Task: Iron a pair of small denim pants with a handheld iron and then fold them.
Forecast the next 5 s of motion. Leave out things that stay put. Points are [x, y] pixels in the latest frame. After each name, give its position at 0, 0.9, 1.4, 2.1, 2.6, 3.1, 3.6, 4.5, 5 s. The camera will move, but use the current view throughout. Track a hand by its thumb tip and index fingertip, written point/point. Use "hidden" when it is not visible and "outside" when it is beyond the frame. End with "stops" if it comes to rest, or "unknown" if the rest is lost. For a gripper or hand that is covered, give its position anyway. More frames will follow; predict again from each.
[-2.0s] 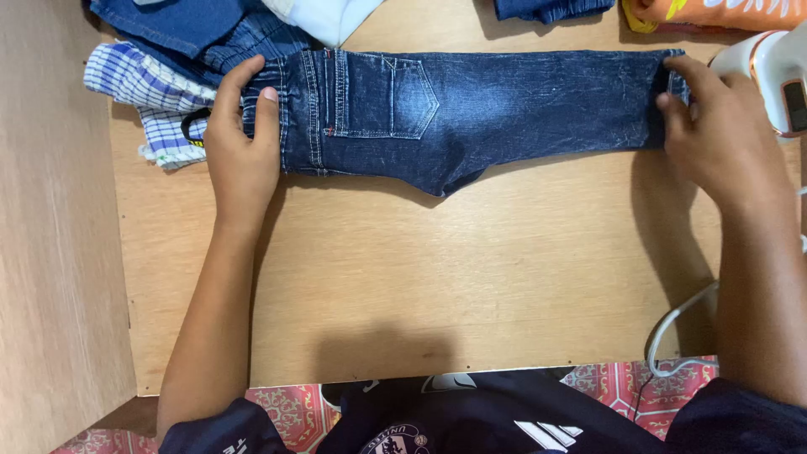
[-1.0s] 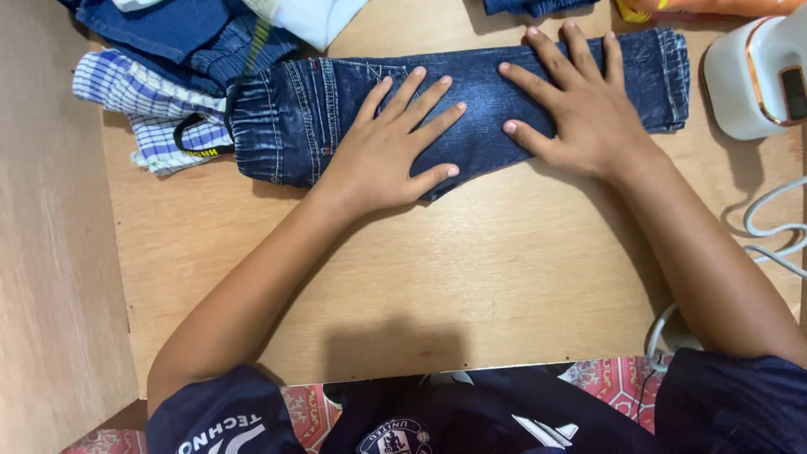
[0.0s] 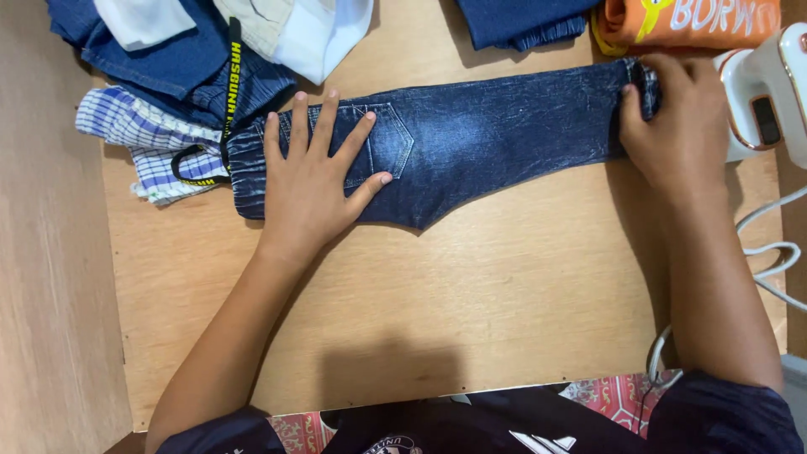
white handheld iron: [762, 98] [762, 98] [762, 98] [670, 88] [456, 134] [516, 106] [570, 103] [580, 102] [653, 100]
left hand: [390, 177]/[373, 115] [359, 158]/[338, 106] [357, 156]/[336, 107] [359, 158]/[339, 108] [355, 161]/[334, 111] [357, 161]/[337, 109] [473, 180]/[457, 103] [474, 191]/[455, 98] [473, 197]/[456, 105]
right hand: [636, 93]/[647, 67] [656, 112]/[651, 76] [624, 92]/[637, 40] [669, 82]/[723, 34] [437, 170]/[459, 65] [492, 134]/[531, 34] [541, 108]/outside [552, 128]/[606, 0] [620, 127]/[670, 23]

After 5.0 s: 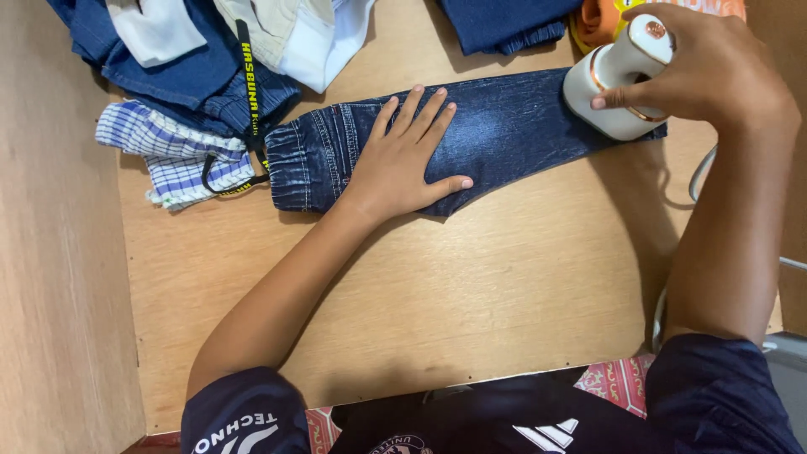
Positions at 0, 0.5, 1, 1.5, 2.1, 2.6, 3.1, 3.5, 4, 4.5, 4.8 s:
white handheld iron: [620, 78] [619, 76] [531, 120] [496, 127] [468, 104] [502, 95] [607, 74] [578, 104] [585, 95] [605, 129] [495, 137]
left hand: [471, 184]/[450, 104] [470, 185]/[447, 106] [468, 186]/[447, 106] [462, 187]/[441, 106] [465, 192]/[422, 98] stops
right hand: [597, 113]/[631, 21] [603, 106]/[640, 25] [523, 150]/[536, 69] [488, 165]/[491, 85] [454, 138]/[471, 56] [478, 125]/[514, 42] [588, 117]/[622, 28] [574, 134]/[595, 46] [559, 123]/[603, 45] [589, 165]/[616, 86] [488, 176]/[489, 91]

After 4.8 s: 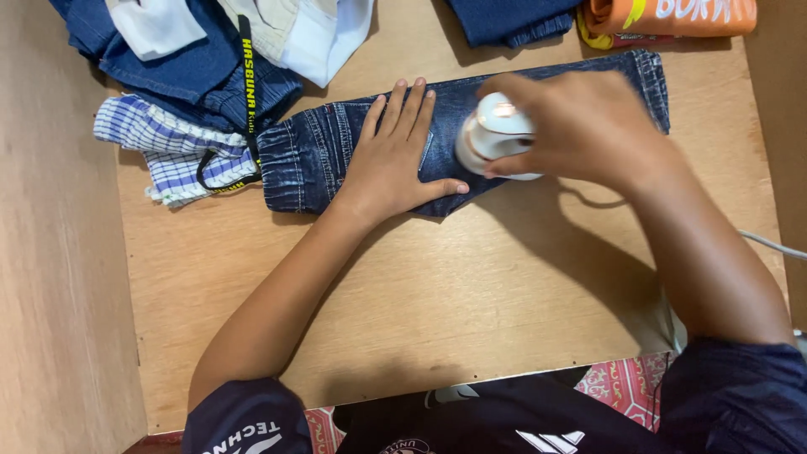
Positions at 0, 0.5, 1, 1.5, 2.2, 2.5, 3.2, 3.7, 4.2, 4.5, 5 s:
white handheld iron: [499, 134] [501, 126] [539, 98] [522, 107] [507, 108] [467, 86] [493, 96] [566, 71] [632, 66] [647, 57] [484, 102]
left hand: [468, 196]/[428, 92] [460, 172]/[450, 105] [457, 171]/[468, 157] [459, 206]/[481, 184] [460, 205]/[489, 176] [472, 209]/[471, 192] [445, 153]/[419, 95] [446, 153]/[420, 94] [446, 152]/[420, 93] [446, 153]/[420, 94] [428, 147]/[415, 91]
right hand: [491, 173]/[493, 87] [493, 170]/[506, 89] [518, 134]/[555, 57] [507, 143]/[532, 66] [502, 138]/[518, 54] [453, 117]/[464, 38] [472, 127]/[504, 53] [537, 88]/[600, 8] [599, 85]/[681, 10] [626, 81]/[689, 9] [470, 147]/[479, 61]

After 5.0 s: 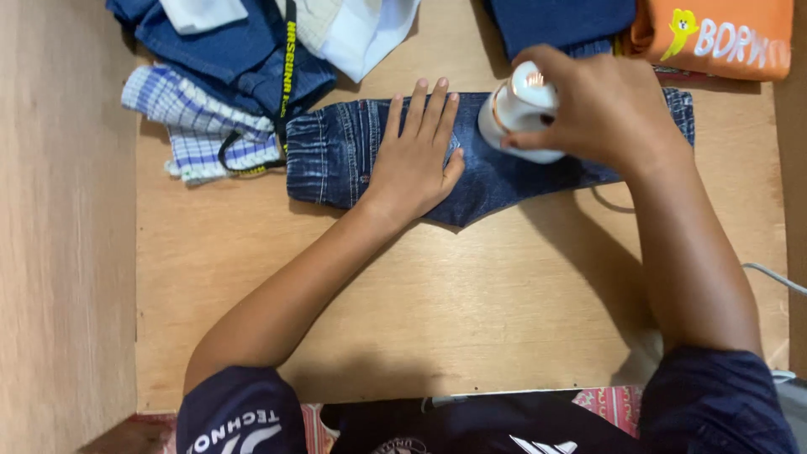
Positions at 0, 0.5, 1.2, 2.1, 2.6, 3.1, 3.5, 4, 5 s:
white handheld iron: [523, 111] [517, 116] [567, 122] [672, 134] [660, 127] [481, 126] [431, 132] [455, 87] [375, 125]
left hand: [459, 149]/[453, 92] [463, 155]/[454, 94] [527, 136]/[521, 75] [646, 191]/[674, 77] [659, 189]/[663, 67] [488, 186]/[495, 73] [444, 177]/[434, 69] [470, 132]/[448, 27] [404, 163]/[351, 60]
right hand: [504, 152]/[523, 71] [500, 142]/[529, 65] [586, 88]/[560, 64] [678, 67]/[676, 65] [662, 79]/[662, 69] [630, 99]/[632, 96] stops

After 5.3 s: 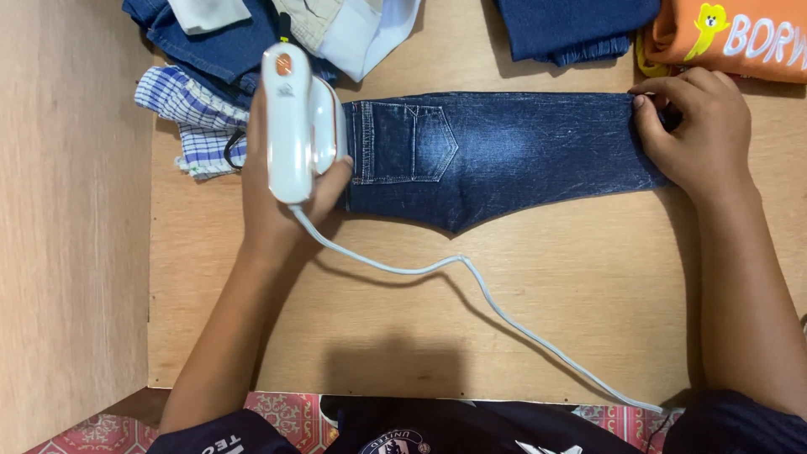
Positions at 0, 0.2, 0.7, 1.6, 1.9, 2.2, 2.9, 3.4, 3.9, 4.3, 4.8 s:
white handheld iron: [299, 124] [328, 152] [313, 116] [461, 149] [492, 155] [491, 161] [524, 162] [555, 145] [551, 135] [555, 137] [656, 125]
left hand: [350, 161]/[289, 76] [362, 183]/[302, 87] [368, 159]/[315, 89] [482, 191]/[451, 85] [488, 207]/[509, 98] [477, 221]/[509, 129] [507, 225]/[540, 134] [534, 210]/[563, 109] [538, 199]/[557, 100] [524, 224]/[512, 97] [522, 208]/[498, 111]
right hand: [645, 105]/[647, 97] [645, 108]/[647, 100] [645, 105]/[647, 97] [645, 105]/[644, 97] [649, 105]/[646, 97] [648, 107]/[650, 99] [647, 108]/[646, 101] [648, 107]/[645, 99] [654, 115]/[653, 102] [552, 198]/[602, 59] [673, 167]/[751, 18]

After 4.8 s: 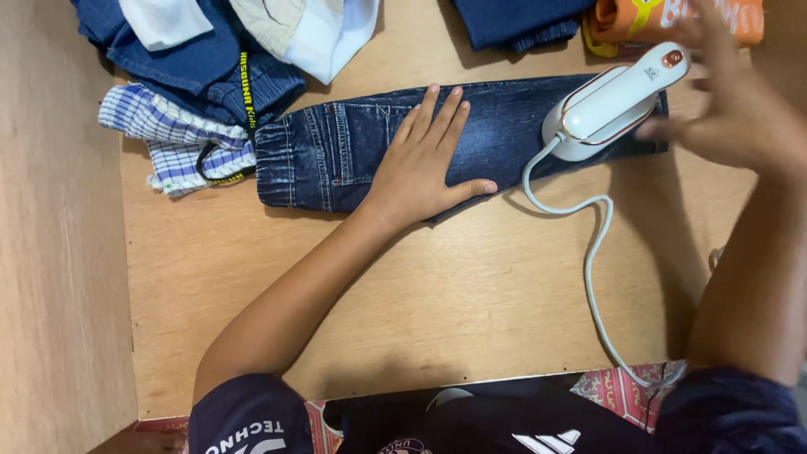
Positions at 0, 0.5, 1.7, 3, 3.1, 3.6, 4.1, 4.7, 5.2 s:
small dark blue denim pants: [465, 140] [465, 140] [465, 140] [463, 52] [459, 107] [449, 171] stops
white handheld iron: [612, 101] [620, 107] hidden [714, 90] stops
left hand: [497, 192]/[464, 101] [496, 190]/[463, 103] [490, 175]/[465, 110] [290, 119]/[267, 89] [280, 141]/[279, 135] [289, 239]/[297, 197] [403, 190]/[399, 133] [399, 188]/[390, 126] [390, 175]/[372, 128]
right hand: [632, 139]/outside [603, 106]/[641, 71] unknown

